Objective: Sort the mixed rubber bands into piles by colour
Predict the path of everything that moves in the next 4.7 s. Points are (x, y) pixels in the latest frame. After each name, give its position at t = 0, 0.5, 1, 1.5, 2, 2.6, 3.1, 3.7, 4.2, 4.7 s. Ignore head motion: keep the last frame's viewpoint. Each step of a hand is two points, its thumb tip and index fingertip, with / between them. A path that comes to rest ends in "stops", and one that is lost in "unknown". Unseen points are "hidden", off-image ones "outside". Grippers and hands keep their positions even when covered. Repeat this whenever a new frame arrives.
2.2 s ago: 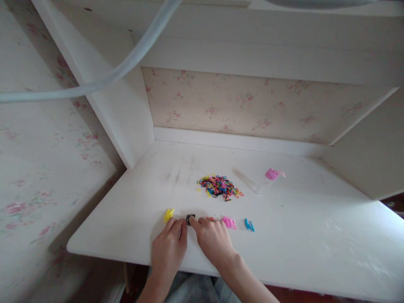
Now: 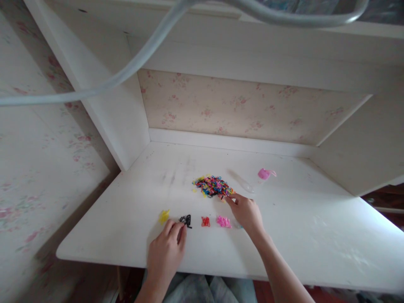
black rubber band: (225, 196) (212, 208) (192, 216) (189, 217) hidden hidden hidden hidden hidden hidden
left hand: (185, 229)/(184, 227) (187, 232)/(188, 230) (186, 232)/(188, 231) (185, 230)/(186, 231) (177, 225)/(176, 223) (184, 220)/(183, 221) (179, 225)/(178, 224) (182, 225)/(184, 221) (181, 225)/(184, 221) (196, 200)/(194, 198)
right hand: (228, 197)/(227, 198) (217, 207)/(212, 212) (198, 215)/(197, 226) (195, 211)/(198, 222) (207, 232)/(208, 252) (217, 251)/(214, 263) (214, 250)/(210, 256) (192, 234)/(196, 221) (194, 234)/(196, 226) (228, 245)/(223, 249)

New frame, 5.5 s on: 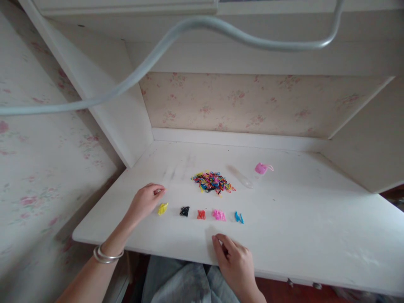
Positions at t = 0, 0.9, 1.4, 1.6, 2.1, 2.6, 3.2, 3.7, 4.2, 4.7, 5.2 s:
yellow rubber band: (165, 191) (157, 206) hidden hidden hidden hidden hidden hidden hidden hidden hidden
yellow rubber band: hidden hidden hidden hidden (224, 194) (228, 191) (158, 207) hidden hidden hidden hidden
left hand: (165, 190)/(165, 191) (155, 206)/(156, 211) (171, 216)/(173, 214) (174, 218)/(178, 216) (176, 225)/(179, 225) (176, 225)/(179, 225) (177, 231)/(176, 237) (179, 228)/(181, 233) (192, 205)/(192, 208) (206, 191)/(207, 190) (205, 188)/(205, 189)
right hand: (216, 240)/(214, 242) (214, 239)/(213, 241) (222, 222)/(219, 227) (228, 205)/(226, 206) (224, 196)/(223, 198) (229, 190)/(228, 196) (159, 205)/(163, 208) (182, 195)/(182, 201) (256, 227)/(255, 226) (252, 229)/(248, 229) (251, 229)/(247, 229)

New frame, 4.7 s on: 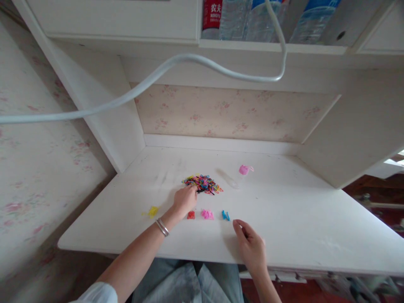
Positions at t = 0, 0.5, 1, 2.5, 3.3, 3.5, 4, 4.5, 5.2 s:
yellow rubber band: hidden hidden (197, 191) (190, 186) (170, 210) (169, 210) hidden hidden hidden
black rubber band: (212, 194) (212, 194) (212, 194) (212, 194) (212, 194) (212, 194) (212, 194) (214, 194) (219, 189)
left hand: (196, 193)/(197, 191) (194, 190)/(195, 191) (197, 191)/(197, 192) (189, 186)/(189, 190) (172, 207)/(168, 217) (171, 207)/(167, 217) (169, 209)/(168, 216) (170, 221)/(170, 230) (174, 225)/(173, 232)
right hand: (236, 224)/(233, 225) (235, 224)/(233, 225) (235, 224)/(232, 225) (234, 223)/(232, 225) (233, 223)/(231, 224) (232, 223)/(231, 224) (234, 220)/(233, 221) (217, 197)/(216, 195) (220, 190)/(220, 191)

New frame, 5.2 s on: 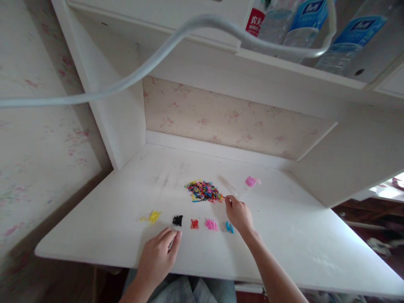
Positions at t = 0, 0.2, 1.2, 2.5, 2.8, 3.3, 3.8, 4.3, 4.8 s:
black rubber band: (223, 198) (196, 209) (180, 219) hidden hidden hidden hidden hidden hidden
yellow rubber band: hidden hidden hidden hidden (202, 195) (201, 196) (198, 197) (172, 217) (166, 216)
left hand: (180, 235)/(178, 243) (180, 238)/(176, 249) (176, 235)/(170, 250) (204, 201)/(203, 200) (203, 199)/(201, 201) (202, 197)/(201, 200) (198, 196)/(195, 199) (174, 218)/(172, 220) (168, 220)/(170, 219)
right hand: (227, 199)/(225, 201) (207, 211)/(204, 213) (186, 225)/(184, 230) (254, 237)/(249, 233) (254, 237)/(249, 234) (254, 237)/(249, 233) (253, 237)/(249, 234) stops

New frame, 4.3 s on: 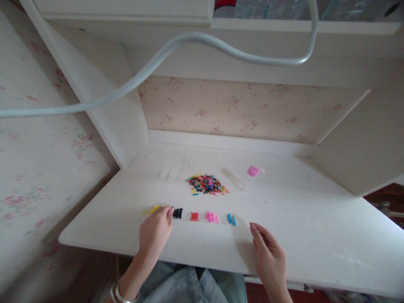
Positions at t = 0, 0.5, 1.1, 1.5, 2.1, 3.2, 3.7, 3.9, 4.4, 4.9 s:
blue rubber band: (195, 194) (195, 194) (195, 194) (195, 194) hidden (238, 215) (236, 216) stops
left hand: (171, 211)/(171, 212) (165, 213)/(169, 212) (166, 216)/(169, 213) (162, 217)/(162, 227) (156, 216)/(152, 231) (156, 216)/(153, 227) (155, 215)/(153, 226) (155, 216)/(153, 226) (153, 218)/(152, 229) (152, 218)/(152, 229)
right hand: (252, 229)/(251, 225) (251, 229)/(251, 225) (248, 226)/(247, 223) (213, 208)/(214, 215) (194, 192)/(197, 196) (241, 219)/(238, 221) (242, 223)/(238, 223) (241, 225)/(237, 227) (238, 227)/(235, 221) (236, 225)/(232, 221)

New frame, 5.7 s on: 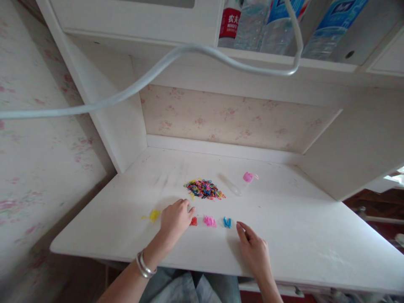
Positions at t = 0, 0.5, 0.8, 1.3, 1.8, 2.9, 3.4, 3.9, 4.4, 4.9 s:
yellow rubber band: (193, 198) (191, 195) (186, 194) (139, 213) (149, 214) (152, 213) (151, 213) (153, 213) hidden hidden
left hand: (193, 207)/(188, 208) (190, 196)/(190, 198) (184, 194)/(184, 197) (138, 211)/(137, 216) (148, 213)/(147, 218) (150, 211)/(148, 216) (149, 209)/(150, 210) (150, 211)/(153, 211) (144, 209)/(147, 206) (141, 209)/(142, 207)

